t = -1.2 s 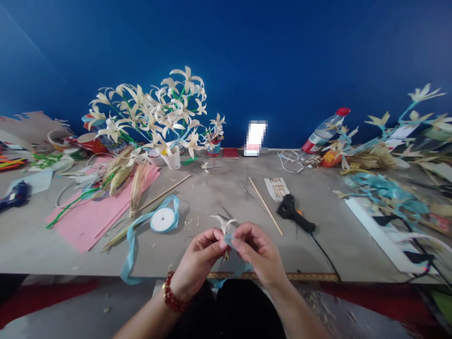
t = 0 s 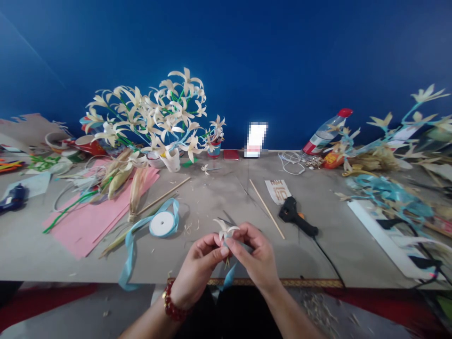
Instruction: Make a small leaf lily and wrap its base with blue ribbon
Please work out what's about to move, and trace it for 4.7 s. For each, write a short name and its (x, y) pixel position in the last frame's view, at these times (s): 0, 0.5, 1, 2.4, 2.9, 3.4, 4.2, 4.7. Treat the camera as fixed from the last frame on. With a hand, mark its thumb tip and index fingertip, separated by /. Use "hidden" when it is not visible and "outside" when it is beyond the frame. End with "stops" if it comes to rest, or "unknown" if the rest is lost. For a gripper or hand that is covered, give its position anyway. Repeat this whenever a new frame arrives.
light blue satin ribbon: (230, 269) (227, 269) (225, 271) (222, 271) (223, 268) (226, 273) (217, 270) (216, 272)
right hand: (228, 237)/(234, 242) (234, 240)/(238, 236) (235, 242)/(233, 245) (236, 243)/(235, 243) (240, 239)/(238, 237) (230, 246)/(224, 241) (229, 241)/(233, 230) (234, 240)/(231, 243)

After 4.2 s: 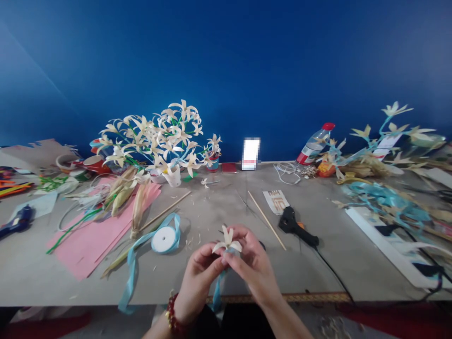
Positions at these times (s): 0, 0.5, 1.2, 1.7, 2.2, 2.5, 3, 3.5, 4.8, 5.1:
small cream leaf lily: (227, 244) (226, 240) (229, 240) (239, 239) (238, 239) (236, 239) (225, 234) (225, 236) (225, 204) (226, 203)
light blue satin ribbon: (218, 282) (216, 284) (218, 289) (231, 245) (230, 245) (229, 245) (215, 285) (222, 281) (224, 248) (228, 249)
left hand: (227, 258)/(225, 257) (227, 254)/(228, 257) (227, 252)/(230, 258) (223, 257)/(232, 252) (226, 257)/(236, 251) (225, 253)/(234, 250) (223, 242)/(225, 245) (224, 242)/(222, 245) (224, 210)/(222, 214) (224, 209)/(222, 213)
right hand: (228, 252)/(232, 241) (233, 250)/(230, 254) (234, 248)/(232, 254) (242, 244)/(242, 253) (240, 245)/(240, 253) (239, 247)/(237, 252) (236, 255)/(225, 245) (233, 247)/(229, 241) (230, 209)/(228, 210) (230, 209)/(227, 211)

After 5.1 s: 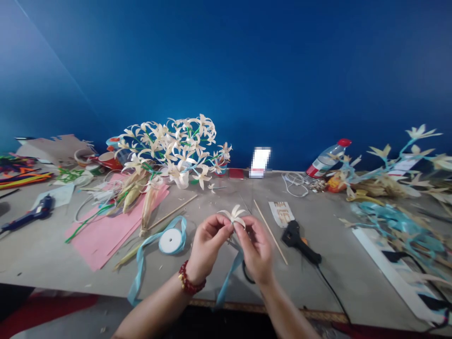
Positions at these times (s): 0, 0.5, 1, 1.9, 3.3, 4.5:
small cream leaf lily: (234, 218) (234, 220) (234, 221) (229, 224) (221, 223) (222, 231)
light blue satin ribbon: (234, 264) (235, 262) (235, 258) (233, 260) (233, 264) (243, 283)
left hand: (232, 224)/(230, 227) (233, 225)/(231, 227) (233, 228)/(231, 226) (231, 233)/(233, 236) (226, 231)/(219, 232) (225, 237)/(221, 239)
right hand: (237, 224)/(234, 226) (237, 224)/(236, 225) (237, 225)/(238, 225) (235, 230)/(236, 233) (229, 234)/(228, 241) (231, 243)/(231, 244)

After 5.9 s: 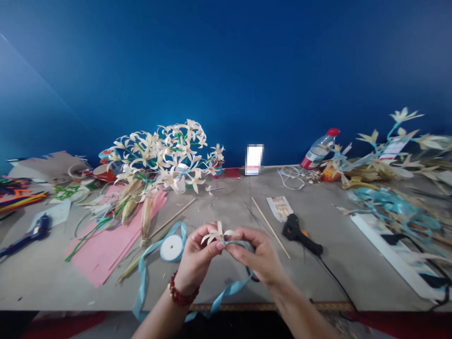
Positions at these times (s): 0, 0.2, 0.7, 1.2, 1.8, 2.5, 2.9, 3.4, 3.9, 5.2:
small cream leaf lily: (219, 235) (218, 239) (219, 242) (220, 246) (216, 233) (217, 230) (214, 231) (214, 233) (217, 233) (217, 235)
light blue satin ribbon: (244, 275) (247, 278) (247, 282) (247, 282) (241, 278) (231, 273) (225, 271) (238, 281) (227, 270) (237, 280)
left hand: (224, 243)/(218, 239) (222, 245)/(217, 243) (221, 249)/(216, 246) (221, 254)/(218, 247) (220, 241)/(217, 240) (220, 235)/(216, 234) (218, 236)/(216, 238) (216, 239)/(215, 237) (218, 237)/(217, 240) (218, 241)/(215, 242)
right hand: (225, 243)/(234, 253) (227, 245)/(237, 254) (224, 248)/(230, 255) (221, 251)/(227, 255) (222, 241)/(229, 249) (227, 236)/(225, 245) (228, 242)/(222, 244) (227, 240)/(228, 251) (223, 242)/(229, 241) (222, 243)/(235, 247)

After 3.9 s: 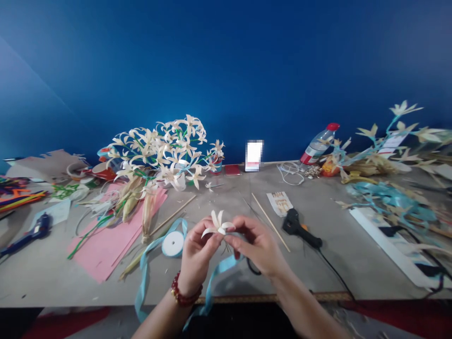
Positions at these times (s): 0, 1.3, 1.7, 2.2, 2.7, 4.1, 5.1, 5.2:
light blue satin ribbon: (229, 263) (239, 273) (238, 277) (236, 275) (243, 279) (234, 263) (241, 275) (242, 275)
right hand: (225, 236)/(230, 235) (224, 237)/(236, 241) (226, 238)/(236, 244) (226, 238)/(236, 246) (225, 239)/(233, 244) (228, 232)/(229, 239) (229, 235)/(234, 237) (230, 236)/(236, 237)

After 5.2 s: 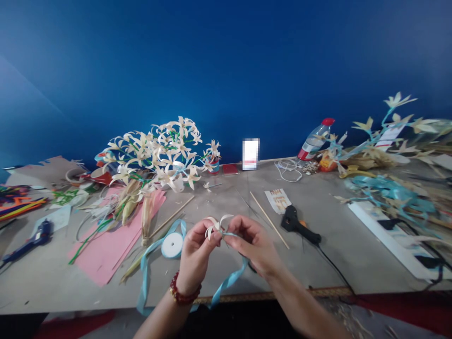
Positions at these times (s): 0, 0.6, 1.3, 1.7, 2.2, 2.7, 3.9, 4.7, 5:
small cream leaf lily: (218, 227) (220, 229) (220, 231) (219, 228) (221, 234) (219, 238) (218, 228) (222, 227) (222, 227)
light blue satin ribbon: (237, 273) (235, 263) (239, 275) (234, 267) (235, 274) (236, 276) (238, 268) stops
left hand: (219, 231)/(218, 236) (221, 233)/(219, 235) (221, 235)/(218, 238) (219, 233)/(216, 234) (222, 240)/(220, 242) (221, 245)/(218, 242) (220, 233)/(217, 238) (225, 236)/(222, 233) (226, 235)/(221, 232)
right hand: (225, 235)/(231, 235) (227, 236)/(239, 238) (221, 241)/(229, 244) (222, 237)/(227, 245) (224, 244)/(236, 249) (222, 247)/(234, 254) (228, 237)/(229, 245) stops

